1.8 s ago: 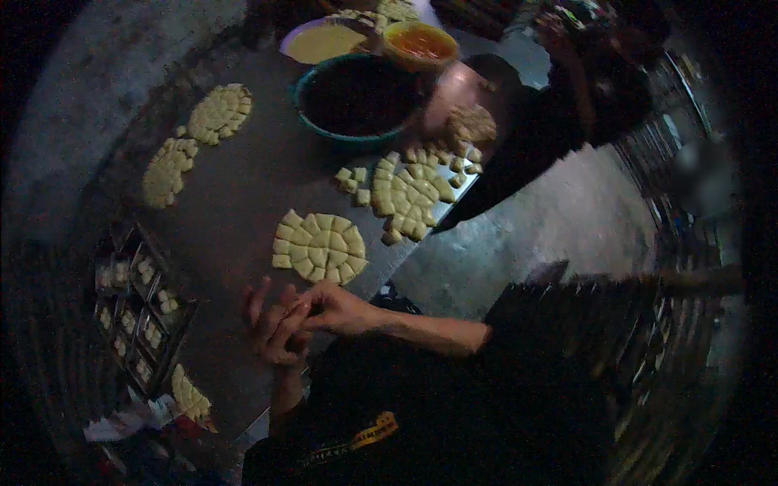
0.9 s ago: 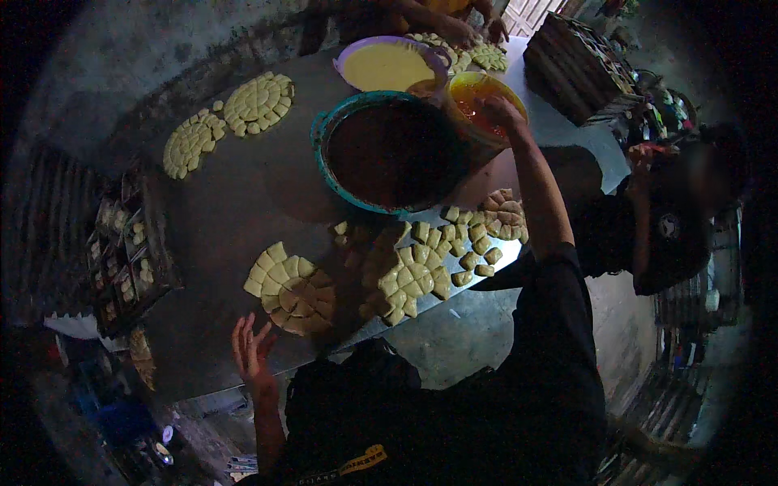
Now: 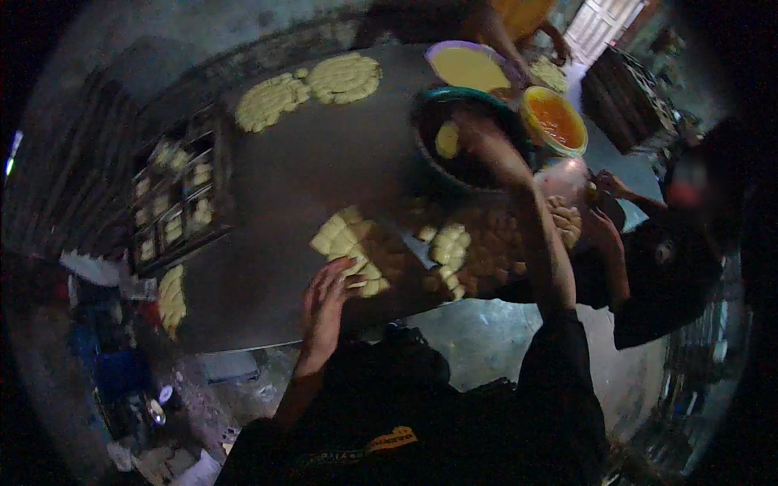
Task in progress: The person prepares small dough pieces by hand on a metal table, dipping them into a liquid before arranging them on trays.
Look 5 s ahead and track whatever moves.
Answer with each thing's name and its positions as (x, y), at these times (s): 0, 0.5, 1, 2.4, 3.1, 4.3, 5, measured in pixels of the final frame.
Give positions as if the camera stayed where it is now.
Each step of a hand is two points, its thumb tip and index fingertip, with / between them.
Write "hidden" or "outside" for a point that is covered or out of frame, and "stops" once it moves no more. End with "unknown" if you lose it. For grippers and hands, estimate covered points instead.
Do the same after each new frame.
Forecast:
small dough piece: (447, 140) (302, 272) (301, 296) (323, 312) (285, 299) stops
small dough piece: hidden hidden hidden hidden (326, 244) (397, 241) (412, 261)
left hand: (337, 277)/(344, 259) (276, 293)/(277, 278) (280, 292)/(288, 282) (310, 303)/(317, 296) (224, 303)/(218, 285) (389, 246)/(389, 236) (431, 273)/(404, 214)
right hand: (456, 118)/(448, 127) (289, 286)/(292, 272) (298, 324)/(278, 305) (336, 329)/(315, 314) (324, 253)/(317, 245) (406, 251)/(406, 231) (425, 259)/(407, 257)

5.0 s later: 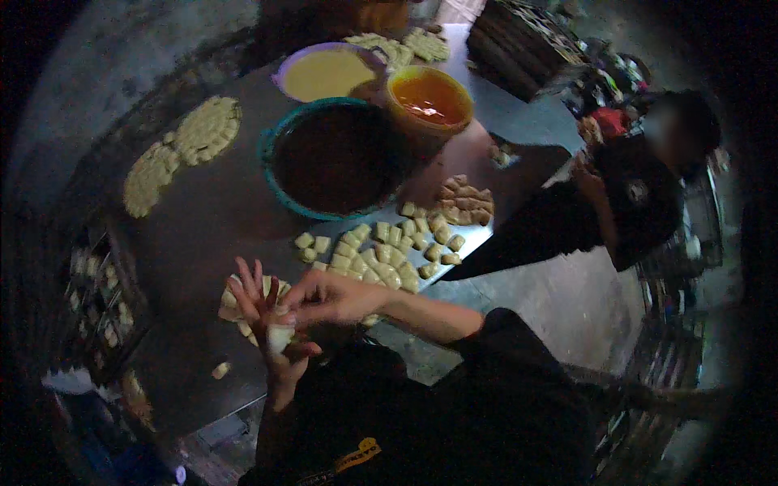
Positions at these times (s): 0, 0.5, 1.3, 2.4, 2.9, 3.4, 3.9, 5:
small dough piece: (280, 334) (314, 82) (311, 78) (221, 388) (226, 385) (240, 371) (234, 389) (218, 367)
left hand: (298, 344)/(259, 289) (224, 388)/(202, 369) (209, 406)/(197, 384) (217, 377)/(223, 368) (221, 393)/(220, 381) (234, 370)/(238, 351) (235, 385)/(227, 370) (252, 332)/(234, 307)
right hand: (290, 329)/(279, 327) (301, 79)/(312, 78) (296, 74)/(313, 72) (238, 401)/(215, 394) (240, 386)/(233, 376) (254, 373)/(241, 367) (256, 396)/(236, 395) (252, 273)/(242, 266)

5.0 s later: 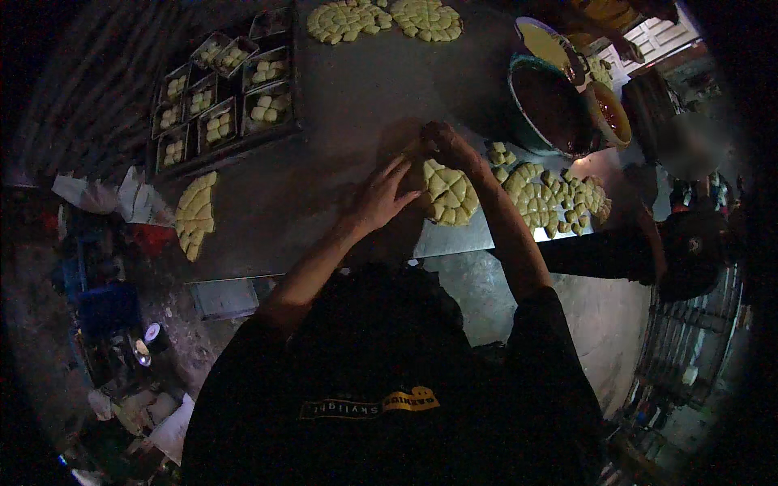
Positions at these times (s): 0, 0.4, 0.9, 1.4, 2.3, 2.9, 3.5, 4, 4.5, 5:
small dough piece: (428, 141) (454, 109) (452, 162) (502, 232) (545, 120) (408, 160) (389, 183) (441, 205) (431, 220) (378, 245)
left hand: (414, 195)/(407, 164) (418, 184)/(408, 166) (445, 168)/(438, 157) (543, 249)/(543, 211) (425, 220)/(393, 175) (375, 186)/(378, 171) (368, 196)/(365, 185) (440, 214)/(436, 197) (416, 215)/(418, 205) (370, 235)/(376, 225)
right hand: (425, 148)/(419, 137) (455, 109)/(451, 97) (464, 173)/(468, 153) (518, 227)/(507, 230) (538, 122)/(537, 124) (408, 156)/(399, 159) (407, 202)/(394, 181) (454, 202)/(451, 193) (447, 224)/(438, 215) (402, 255)/(383, 243)

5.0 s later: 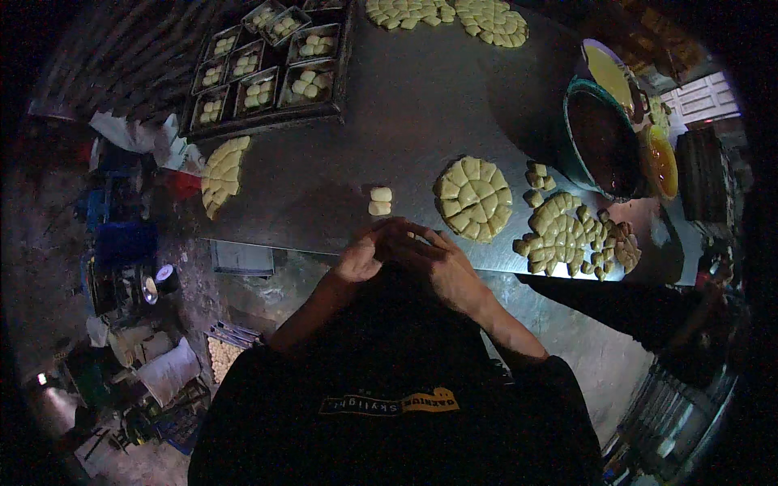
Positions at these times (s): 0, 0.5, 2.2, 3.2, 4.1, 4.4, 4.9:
small dough piece: (395, 243) (399, 203) stops
small dough piece: hidden hidden (594, 231) (643, 158) (506, 185) (437, 173) (426, 219)
left hand: (391, 230)/(399, 221) (388, 220)/(398, 180) (597, 253)/(598, 224) (486, 221)/(468, 171) (461, 189)/(470, 179) (418, 199)/(416, 179) (418, 209)/(426, 198)
right hand: (415, 260)/(398, 244) (398, 211)/(392, 191) (561, 238)/(568, 223) (641, 149)/(642, 146) (521, 159)/(501, 165) (438, 192)/(439, 165) (436, 245)/(435, 229)

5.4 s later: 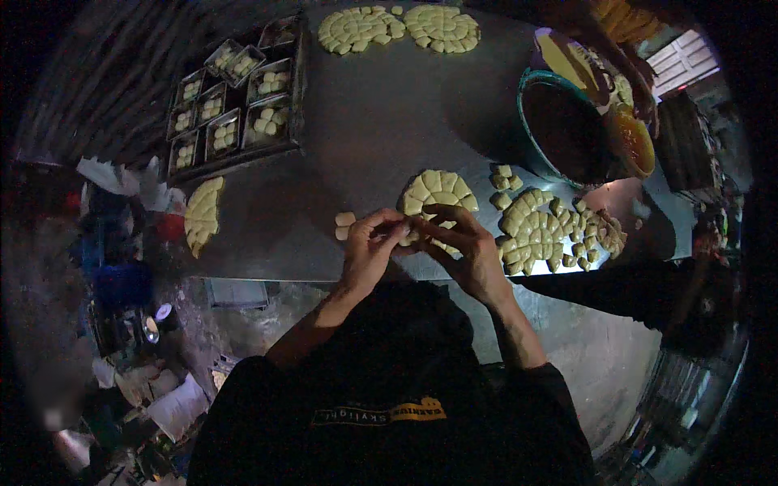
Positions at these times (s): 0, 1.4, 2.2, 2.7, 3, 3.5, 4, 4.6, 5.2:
small dough piece: (343, 233) (343, 233) (288, 152) (268, 36) (242, 28) hidden hidden hidden hidden
small dough piece: (345, 219) (345, 219) (275, 140) (268, 31) (242, 22) hidden hidden hidden hidden
small dough piece: (363, 228) (363, 228) (293, 144) (262, 61) (251, 25) hidden hidden hidden hidden
small dough piece: (408, 232) (362, 214) (276, 127) (257, 52) (251, 20) hidden hidden hidden hidden
dark baking tray of empty metal tins: hidden hidden hidden hidden hidden hidden (528, 349) (518, 343) (487, 362)
left hand: (405, 225)/(407, 218) (260, 248)/(255, 233) (282, 347)/(284, 347) (267, 323)/(268, 324) (239, 266)/(241, 266) (228, 148)/(229, 149) (294, 78)/(301, 80) (507, 260)/(522, 238) (484, 284)/(478, 287)
right hand: (430, 247)/(423, 224) (366, 215)/(361, 205) (292, 130)/(288, 125) (280, 19)/(272, 9) (314, 29)/(316, 14) (353, 213)/(356, 217) (299, 235)/(299, 241) unknown

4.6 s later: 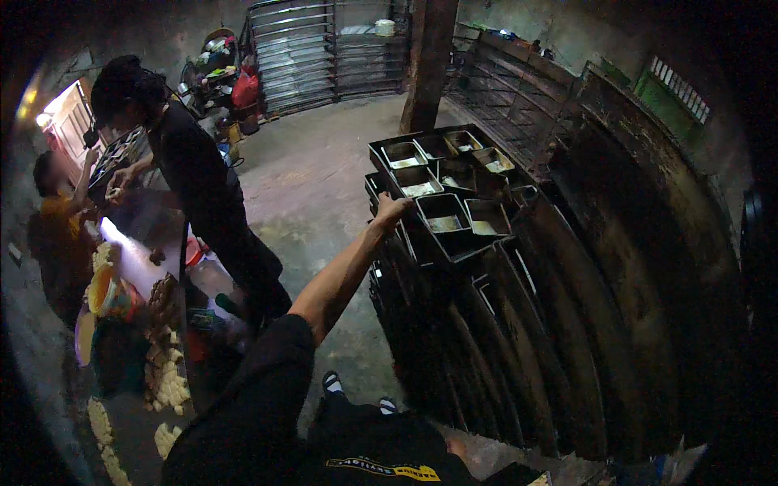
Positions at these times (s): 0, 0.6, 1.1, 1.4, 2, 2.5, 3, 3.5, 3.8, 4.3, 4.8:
dark baking tray of empty metal tins: (452, 192) (472, 204) (448, 195) (451, 203) (384, 320) (325, 460) (305, 448) (298, 461) (310, 460) stops
left hand: (411, 198)/(392, 197) (430, 205)/(432, 211) (429, 236)/(431, 228) (458, 277)/(465, 276) (441, 371)/(439, 370) (388, 450)/(388, 452) (366, 457)/(374, 455) (378, 482)/(368, 482) (376, 473)/(370, 481) (473, 485)/outside (439, 457)/(432, 481)

